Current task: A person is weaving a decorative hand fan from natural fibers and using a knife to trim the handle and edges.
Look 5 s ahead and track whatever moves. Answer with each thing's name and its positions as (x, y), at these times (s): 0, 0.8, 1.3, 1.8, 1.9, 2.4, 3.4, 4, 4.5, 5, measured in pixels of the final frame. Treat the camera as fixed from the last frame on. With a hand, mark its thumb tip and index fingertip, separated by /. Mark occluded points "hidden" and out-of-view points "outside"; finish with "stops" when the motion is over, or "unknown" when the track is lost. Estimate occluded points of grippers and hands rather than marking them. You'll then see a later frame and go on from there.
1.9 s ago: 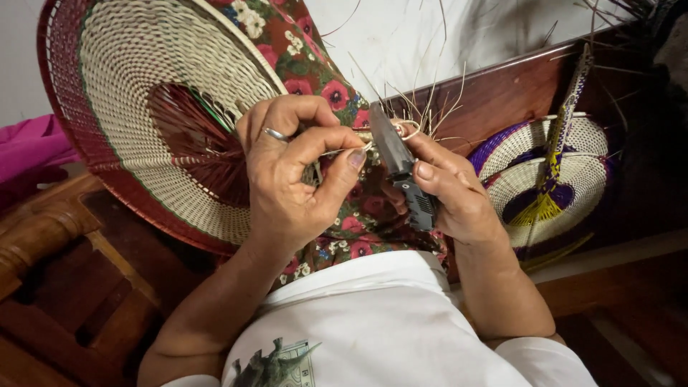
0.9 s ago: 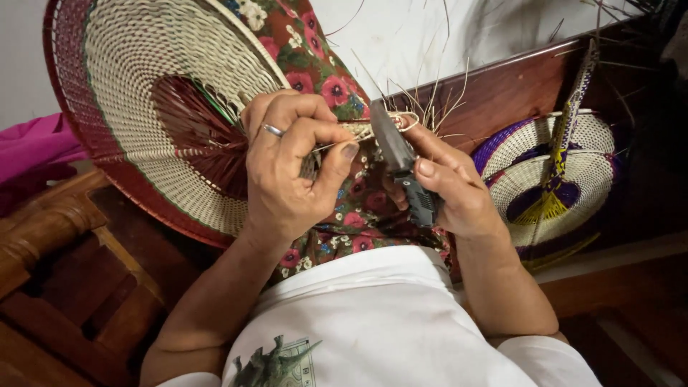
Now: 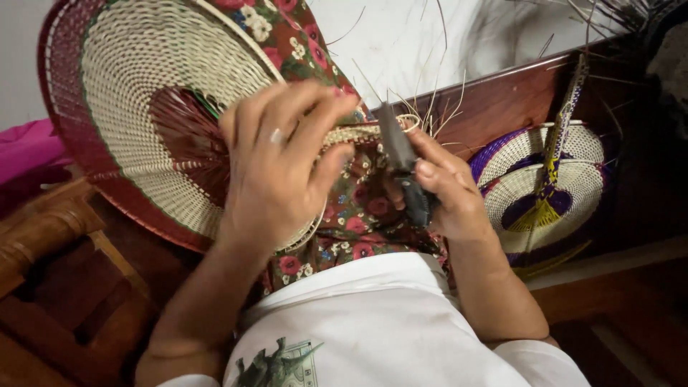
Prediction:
red and cream woven hand fan: (199, 145) outside (42, 315) (55, 303) (62, 303) outside outside outside outside outside
black-handled folding knife: (403, 164) (321, 217) (219, 226) (212, 217) (207, 216) (94, 239) (98, 240) (90, 241) (94, 253) (195, 274)
left hand: (363, 155)/(360, 121) (144, 201)/(71, 198) (191, 230)/(165, 231) (185, 221)/(160, 242) (184, 220)/(152, 219) (107, 233)/(54, 232) (45, 249)/(12, 274) (50, 244)/(8, 277) (36, 243)/outside outside
right hand: (420, 168)/(391, 125) (328, 223)/(296, 158) (204, 220)/(189, 199) (204, 211)/(208, 212) (202, 208)/(223, 231) (74, 248)/(97, 229) (84, 256)/(65, 192) (83, 259)/(60, 193) (72, 271)/(57, 200) (211, 289)/(149, 227)

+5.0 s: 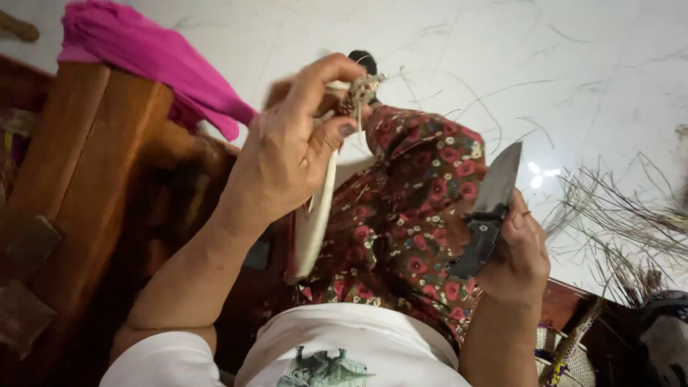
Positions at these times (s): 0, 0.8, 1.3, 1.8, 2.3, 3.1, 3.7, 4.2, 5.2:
red and cream woven hand fan: (320, 193) (419, 196) (420, 194) (418, 195) (407, 191) (411, 170) (355, 194) (304, 210) hidden
black-handled folding knife: (487, 215) (536, 283) (531, 281) (522, 278) (500, 285) (502, 304) (555, 324) (528, 330) (581, 357)
left hand: (354, 120)/(357, 81) (510, 247)/(515, 252) (518, 261)/(516, 262) (516, 261)/(518, 266) (501, 267)/(503, 255) (440, 211)/(454, 194) (455, 185)/(458, 176) (361, 237)/(374, 221) unknown
right hand: (509, 222)/(478, 185) (557, 287)/(523, 262) (545, 287)/(523, 253) (537, 284)/(512, 255) (518, 296)/(496, 266) (510, 302)/(490, 277) (576, 329)/(561, 283) (542, 331)/(517, 305) (614, 367)/(569, 329)

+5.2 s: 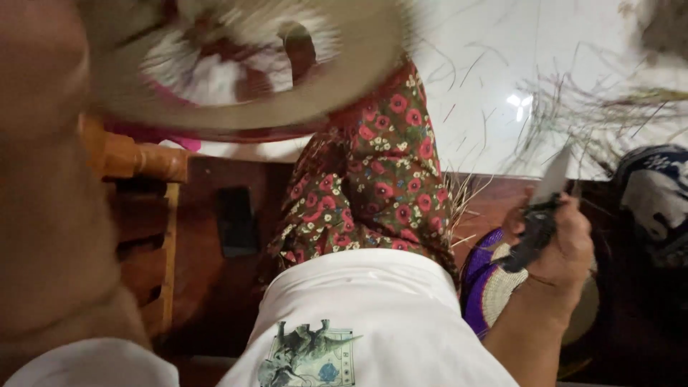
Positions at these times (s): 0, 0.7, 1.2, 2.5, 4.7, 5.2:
red and cream woven hand fan: hidden (398, 129) (396, 123) (388, 128) (342, 2) (364, 68)
black-handled folding knife: (540, 213) (500, 190) (410, 134) (376, 107) (629, 207) (562, 166)
right hand: (567, 208)/(525, 194) (507, 189)/(500, 166) (414, 151)/(407, 128) (396, 121)/(381, 95) (650, 165)/(661, 171) (577, 167)/(594, 130)

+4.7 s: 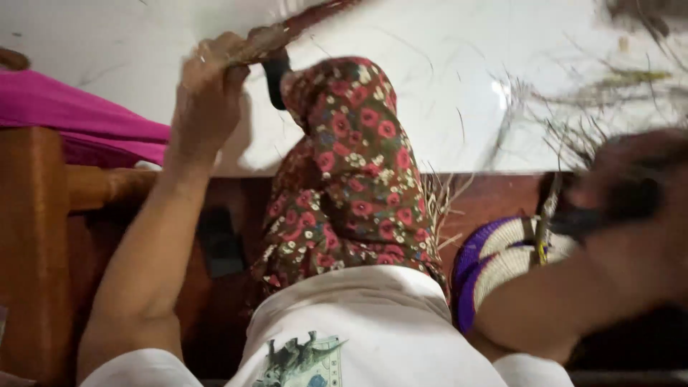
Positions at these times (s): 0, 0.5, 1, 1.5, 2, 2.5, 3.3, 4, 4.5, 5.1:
red and cream woven hand fan: (301, 22) (330, 87) (374, 144) (375, 148) (374, 147) (373, 145) (372, 143) (380, 156) (364, 146) (286, 142)
black-handled folding knife: (607, 210) (528, 178) (383, 191) (377, 193) (382, 193) (384, 191) (366, 175) (438, 167) (617, 225) (514, 234)
left hand: (248, 71)/(243, 66) (260, 141)/(251, 148) (308, 195)/(305, 183) (343, 167)/(325, 172) (300, 160)/(302, 164) (319, 190)/(318, 171) (329, 188)/(326, 183) (321, 191)/(315, 173) (246, 181)/(249, 166) (110, 104)/(90, 87)
right hand: (624, 167)/(635, 173) (552, 178)/(565, 140) (398, 206)/(384, 181) (396, 211)/(383, 180) (397, 209)/(387, 180) (402, 204)/(390, 184) (363, 190)/(372, 189) (484, 209)/(473, 188) (663, 194)/(644, 196) (476, 235)/(483, 237)

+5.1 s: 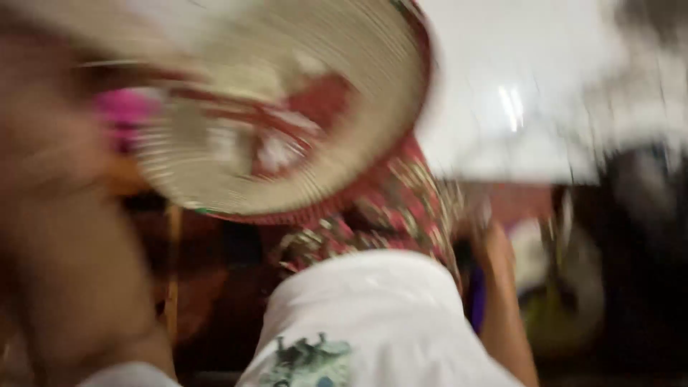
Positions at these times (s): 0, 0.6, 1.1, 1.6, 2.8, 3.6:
red and cream woven hand fan: (290, 118) (283, 173) (296, 154) (299, 154) (313, 102) (318, 107)
black-handled folding knife: (512, 222) (451, 229) stops
left hand: (112, 62)/(93, 42) (273, 69)/(243, 3) (295, 129)/(289, 108) (271, 82)/(268, 79) (292, 50)/(283, 51) (303, 64)/(287, 58)
right hand: (473, 227)/(479, 229) (408, 178)/(406, 166) (295, 192)/(290, 175) outside (338, 47)/(315, 29) (331, 59)/(321, 35)

